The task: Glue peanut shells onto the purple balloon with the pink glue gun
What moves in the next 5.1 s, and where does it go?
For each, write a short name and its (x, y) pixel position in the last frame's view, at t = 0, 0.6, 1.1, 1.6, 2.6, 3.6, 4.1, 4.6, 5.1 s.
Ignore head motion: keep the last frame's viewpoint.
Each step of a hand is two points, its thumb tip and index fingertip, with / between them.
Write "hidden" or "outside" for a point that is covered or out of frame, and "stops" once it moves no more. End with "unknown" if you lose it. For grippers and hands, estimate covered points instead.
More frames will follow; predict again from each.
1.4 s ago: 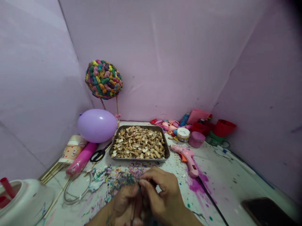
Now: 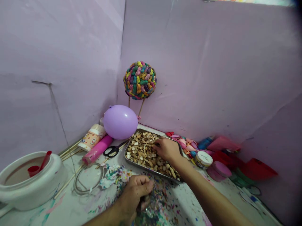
pink glue gun: (207, 187) (207, 187) (207, 187) (207, 187) (207, 187) (212, 184) (189, 196) (200, 194) outside
peanut shell half: hidden (176, 185) (172, 215) (164, 213) (170, 225) (166, 212) outside (164, 208) (158, 199)
left hand: (155, 181)/(146, 193) (157, 185)/(150, 196) outside/(170, 225) outside/(164, 223) (165, 217)/outside (167, 220)/(161, 217) outside (163, 213)/(159, 214) (156, 203)/(155, 203)
right hand: (156, 146)/(155, 147) (177, 185)/(171, 174) (176, 216)/(169, 205) (209, 191)/(201, 187) (172, 211)/outside (210, 186)/(209, 193) (175, 221)/(176, 208) (193, 218)/(189, 205) outside

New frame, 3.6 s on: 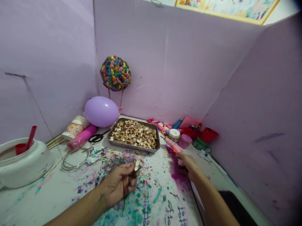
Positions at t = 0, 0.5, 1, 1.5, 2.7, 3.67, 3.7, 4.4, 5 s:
pink glue gun: (176, 148) (152, 151) (158, 147) (162, 170) (161, 173) (163, 171) (163, 171) (163, 171) (160, 173)
peanut shell half: (137, 165) (140, 172) (136, 163) (133, 161) stops
left hand: (137, 169)/(134, 170) (140, 172)/(139, 174) (135, 166)/(133, 168) (131, 163)/(131, 164) (132, 165)/(132, 165) (133, 165)/(131, 166) (133, 165)/(130, 166) (132, 164)/(130, 163) (132, 162)/(131, 164)
right hand: (175, 150)/(174, 155) (141, 167)/(144, 162) (152, 161)/(153, 157) (158, 184)/(155, 181) (156, 187)/(155, 181) (159, 184)/(158, 178) (159, 184)/(158, 178) (159, 184)/(158, 176) (157, 187)/(154, 181)

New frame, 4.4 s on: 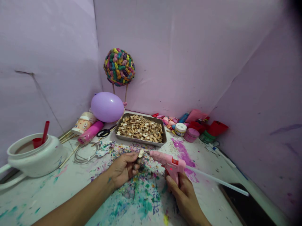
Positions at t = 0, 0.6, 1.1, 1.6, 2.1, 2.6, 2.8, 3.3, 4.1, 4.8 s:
pink glue gun: (170, 164) (168, 166) (166, 167) (168, 166) (168, 166) (168, 166) (168, 166) (168, 166) (168, 165) (179, 147)
right hand: (167, 175)/(165, 169) (166, 178)/(162, 173) (165, 180)/(161, 175) (167, 179)/(166, 180) (167, 179)/(166, 181) (167, 178)/(165, 177) (167, 179)/(165, 179) (167, 177)/(163, 175) (167, 178)/(164, 174) (176, 151)/(174, 156)

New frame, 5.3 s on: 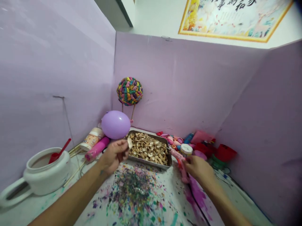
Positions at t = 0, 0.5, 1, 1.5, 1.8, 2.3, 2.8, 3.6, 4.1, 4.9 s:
purple balloon with peanut shells: (116, 125) (116, 125) (124, 125) (154, 201) (154, 209) outside outside outside outside (154, 225)
pink glue gun: (184, 167) (182, 163) (181, 160) stops
peanut shell half: (130, 143) (99, 106) (101, 106) (123, 155) (121, 164) (119, 167) (123, 177) (122, 170) (144, 160) (136, 161)
left hand: (131, 146)/(129, 147) (101, 107)/(98, 107) (102, 110)/(102, 109) (123, 159)/(122, 159) (122, 168)/(123, 167) (119, 170)/(121, 169) (119, 181)/(122, 181) (121, 172)/(121, 173) (145, 172)/(140, 166) (134, 168)/(135, 164)

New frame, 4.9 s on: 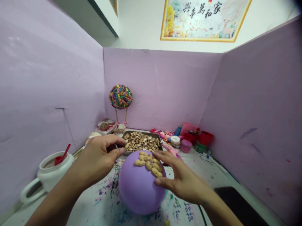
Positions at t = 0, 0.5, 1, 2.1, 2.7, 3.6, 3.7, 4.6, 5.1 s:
purple balloon with peanut shells: (142, 183) (142, 182) (143, 183) (143, 182) (143, 182) (144, 182) (144, 182) (148, 183) (149, 182)
peanut shell half: (127, 146) (131, 160) (140, 168) (141, 167) (142, 167) (143, 166) (143, 167) hidden hidden
left hand: (126, 149)/(127, 148) (129, 162)/(132, 161) (136, 170)/(140, 173) (133, 166)/(139, 169) (135, 165)/(139, 169) (136, 167)/(140, 172) (136, 167)/(140, 174) (147, 171)/(144, 172) (147, 171)/(144, 175)
right hand: (155, 180)/(154, 153) (155, 180)/(153, 154) (155, 180)/(152, 154) (155, 180)/(153, 154) (155, 181)/(152, 154) (155, 180)/(152, 155) (156, 180)/(153, 155) (165, 178)/(156, 154) (162, 178)/(156, 154)

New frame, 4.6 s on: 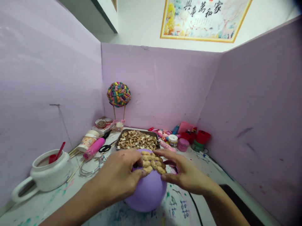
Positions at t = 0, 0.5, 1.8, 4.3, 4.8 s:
purple balloon with peanut shells: (144, 181) (145, 181) (150, 192) hidden hidden
peanut shell half: hidden hidden hidden (147, 141) (156, 156)
left hand: (143, 169)/(140, 170) (143, 170)/(141, 174) (121, 133)/(115, 141) (147, 143)/(146, 142) (156, 155)/(157, 158)
right hand: (161, 177)/(153, 152) (159, 177)/(153, 153) (169, 180)/(158, 159) unknown

